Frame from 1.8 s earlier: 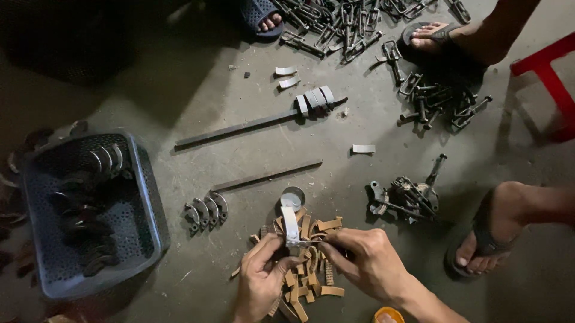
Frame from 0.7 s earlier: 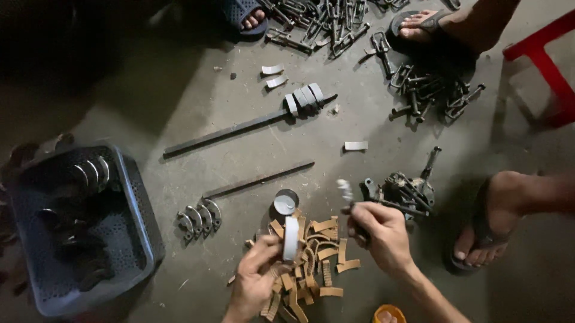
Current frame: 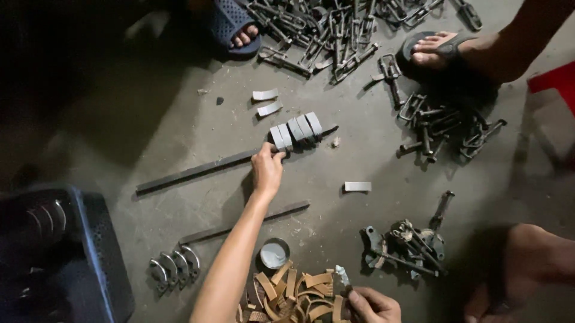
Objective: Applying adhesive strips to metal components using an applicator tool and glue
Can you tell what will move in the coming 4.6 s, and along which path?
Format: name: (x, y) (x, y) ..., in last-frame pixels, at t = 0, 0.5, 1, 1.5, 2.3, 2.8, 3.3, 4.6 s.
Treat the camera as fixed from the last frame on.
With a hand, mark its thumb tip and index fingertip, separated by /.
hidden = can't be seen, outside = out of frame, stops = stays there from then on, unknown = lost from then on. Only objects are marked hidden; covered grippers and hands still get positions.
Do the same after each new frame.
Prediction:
glue applicator tool: (348, 287) (321, 286) (304, 289) outside outside outside (317, 315) (322, 276)
curved metal brake shoe: (160, 274) (160, 274) (162, 274) outside outside outside outside (262, 149)
left hand: (281, 155)/(276, 151) (206, 280)/(202, 269) (169, 286)/(165, 276) outside outside outside outside (184, 252)/(182, 244)
right hand: (353, 297)/(348, 296) (325, 297)/(322, 295) (309, 300)/(308, 289) outside outside outside (326, 319)/outside (327, 289)/(323, 282)

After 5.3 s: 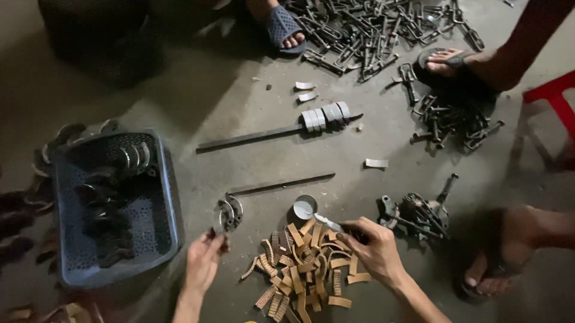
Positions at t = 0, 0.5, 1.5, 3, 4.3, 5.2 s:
glue applicator tool: (339, 228) (338, 246) (339, 257) (354, 252) (321, 225) (328, 217)
curved metal brake shoe: (218, 232) (303, 235) (321, 242) (298, 125) (304, 128) (304, 128)
left hand: (223, 241)/(223, 229) (306, 264)/(307, 249) (321, 271)/(319, 265) (292, 146)/(287, 141) (314, 229)/(301, 191) (274, 250)/(270, 246)
right hand: (340, 237)/(340, 226) (346, 252)/(341, 256) (348, 262)/(345, 258) (360, 256)/(354, 261) (325, 228)/(331, 230) (333, 224)/(336, 215)

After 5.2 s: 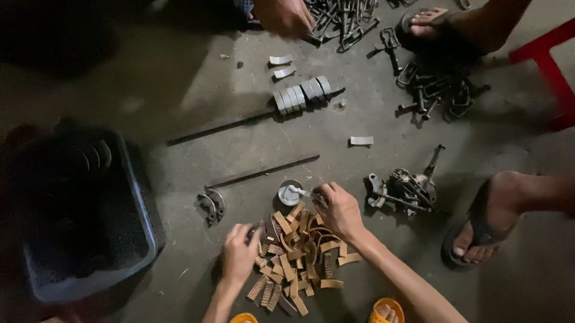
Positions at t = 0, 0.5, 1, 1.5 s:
left hand: (259, 232)/(255, 228) (246, 235)/(237, 222) (268, 243)/(267, 239) (260, 258)/(259, 248)

